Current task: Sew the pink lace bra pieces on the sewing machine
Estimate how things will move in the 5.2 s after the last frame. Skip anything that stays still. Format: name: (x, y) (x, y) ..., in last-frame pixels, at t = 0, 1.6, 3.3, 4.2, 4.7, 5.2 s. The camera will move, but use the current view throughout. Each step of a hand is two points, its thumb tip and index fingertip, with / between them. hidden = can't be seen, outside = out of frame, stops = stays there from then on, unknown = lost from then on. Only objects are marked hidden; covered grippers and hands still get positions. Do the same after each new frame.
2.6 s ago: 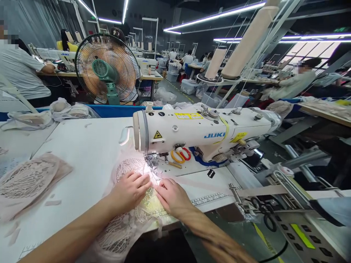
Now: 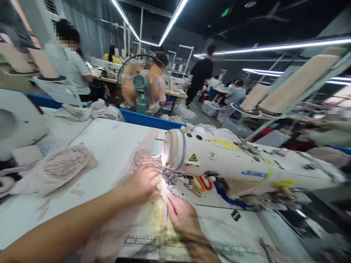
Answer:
pink lace bra piece: (137, 191) (134, 182) stops
pink lace bra with two cups: (61, 168) hidden outside (109, 226) (107, 234) (103, 211)
right hand: (171, 203)/(166, 196) (166, 216)/(158, 204) outside outside/(161, 261) outside (242, 217)/(238, 216)

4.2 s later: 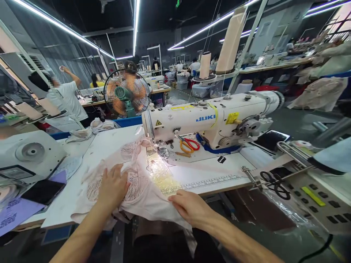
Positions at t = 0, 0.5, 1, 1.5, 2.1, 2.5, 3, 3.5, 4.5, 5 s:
pink lace bra with two cups: (123, 191) (123, 197) (120, 190) (120, 190) (120, 190) (120, 190) (120, 190) (120, 190) (112, 200) (111, 199)
left hand: (126, 180)/(128, 176) (144, 186)/(145, 177) (144, 187)/(144, 178) (142, 186)/(141, 180) (139, 183)/(140, 180) (139, 183)/(140, 179) (139, 183)/(140, 181) (140, 188)/(141, 180) (140, 192)/(140, 180) (140, 192)/(139, 180)
right hand: (174, 204)/(166, 203) (187, 213)/(184, 219) (219, 157)/(216, 158) (212, 158)/(214, 156) (180, 154)/(183, 152) (182, 158)/(183, 155) (184, 159)/(185, 157) (183, 154)/(184, 156) (138, 173)/(137, 174) (138, 175)/(138, 176)

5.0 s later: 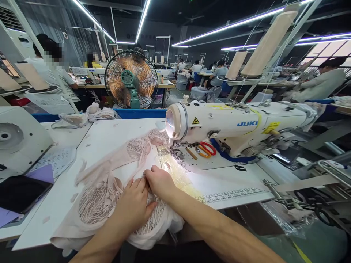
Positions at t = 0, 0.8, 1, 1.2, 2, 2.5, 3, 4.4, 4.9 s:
small gray metal blade: (145, 173) (151, 177) (150, 176) (149, 177) (162, 204) (154, 186) (142, 178) (146, 181) (159, 188)
left hand: (153, 201)/(150, 185) (155, 204)/(153, 184) (155, 207)/(153, 185) (155, 209)/(154, 186) (151, 202)/(150, 183) (147, 207)/(146, 185) (147, 209)/(145, 183) (151, 222)/(154, 194) (153, 219)/(155, 191)
right hand: (149, 178)/(148, 179) (156, 182)/(154, 182) (153, 180)/(152, 181) (154, 181)/(152, 181) (165, 203)/(165, 211) (158, 187)/(157, 190) (147, 180)/(147, 183) (152, 185)/(150, 186) (166, 191)/(163, 195)

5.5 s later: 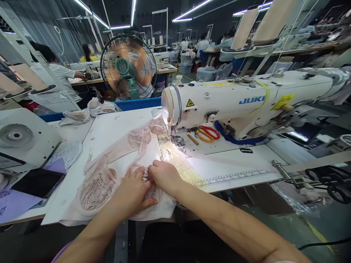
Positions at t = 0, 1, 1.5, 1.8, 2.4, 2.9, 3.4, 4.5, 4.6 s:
pink lace bra with two cups: (115, 194) (115, 195) (115, 195) (115, 194) (108, 194) (109, 192) stops
small gray metal blade: (148, 169) (155, 172) (164, 176) (157, 173) (165, 202) (156, 169) (152, 169) (172, 175) (173, 186)
left hand: (155, 200)/(154, 178) (154, 200)/(155, 178) (155, 200)/(156, 178) (154, 199)/(156, 177) (148, 189)/(148, 173) (147, 187)/(154, 174) (148, 187)/(154, 175) (147, 184)/(154, 175) (149, 185)/(157, 177)
right hand: (154, 173)/(153, 175) (162, 175)/(160, 179) (172, 182)/(169, 184) (164, 176)/(162, 180) (171, 200)/(165, 201) (160, 170)/(161, 173) (157, 172)/(157, 174) (176, 178)/(175, 185) (177, 184)/(177, 192)

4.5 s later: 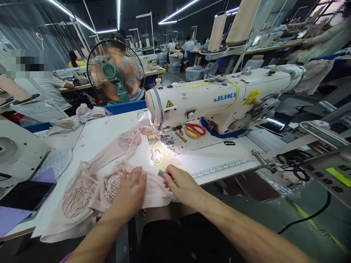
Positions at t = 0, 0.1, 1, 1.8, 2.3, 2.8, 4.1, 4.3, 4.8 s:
pink lace bra with two cups: (100, 196) (101, 195) (101, 195) (101, 194) (101, 192) (101, 194) (105, 191) stops
small gray metal blade: (161, 174) (163, 184) (155, 173) (152, 172) (161, 174) (166, 175) (171, 176) (169, 176) (184, 178)
left hand: (138, 185)/(146, 175) (141, 185)/(148, 177) (160, 198)/(158, 180) (159, 198)/(158, 180) (159, 198)/(160, 179) (170, 200)/(162, 180) (178, 208)/(175, 183) (173, 207)/(176, 186) (172, 205)/(178, 184)
right hand: (165, 176)/(165, 183) (167, 182)/(166, 189) (161, 178)/(159, 178) (159, 177)/(156, 177) (168, 178)/(166, 181) (171, 179)/(169, 180) (177, 181)/(174, 182) (175, 182)/(173, 183) (192, 185)/(188, 188)

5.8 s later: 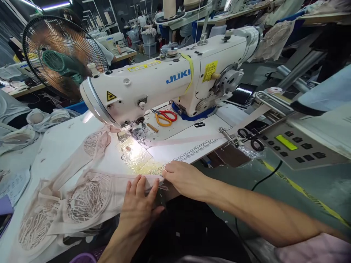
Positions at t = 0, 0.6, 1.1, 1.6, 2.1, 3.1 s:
pink lace bra with two cups: (65, 209) (65, 208) (61, 216) (58, 218) (84, 204) (88, 205)
small gray metal blade: (163, 174) (165, 175) (156, 172) hidden hidden (166, 144)
left hand: (156, 202)/(157, 180) (156, 201)/(157, 180) (158, 201)/(157, 182) (154, 201)/(149, 183) (151, 215)/(149, 190) (137, 203)/(134, 184)
right hand: (170, 178)/(168, 181) (172, 177)/(168, 179) (160, 178)/(160, 178) (156, 178)/(156, 181) (163, 150)/(165, 149) (174, 145)/(172, 151)

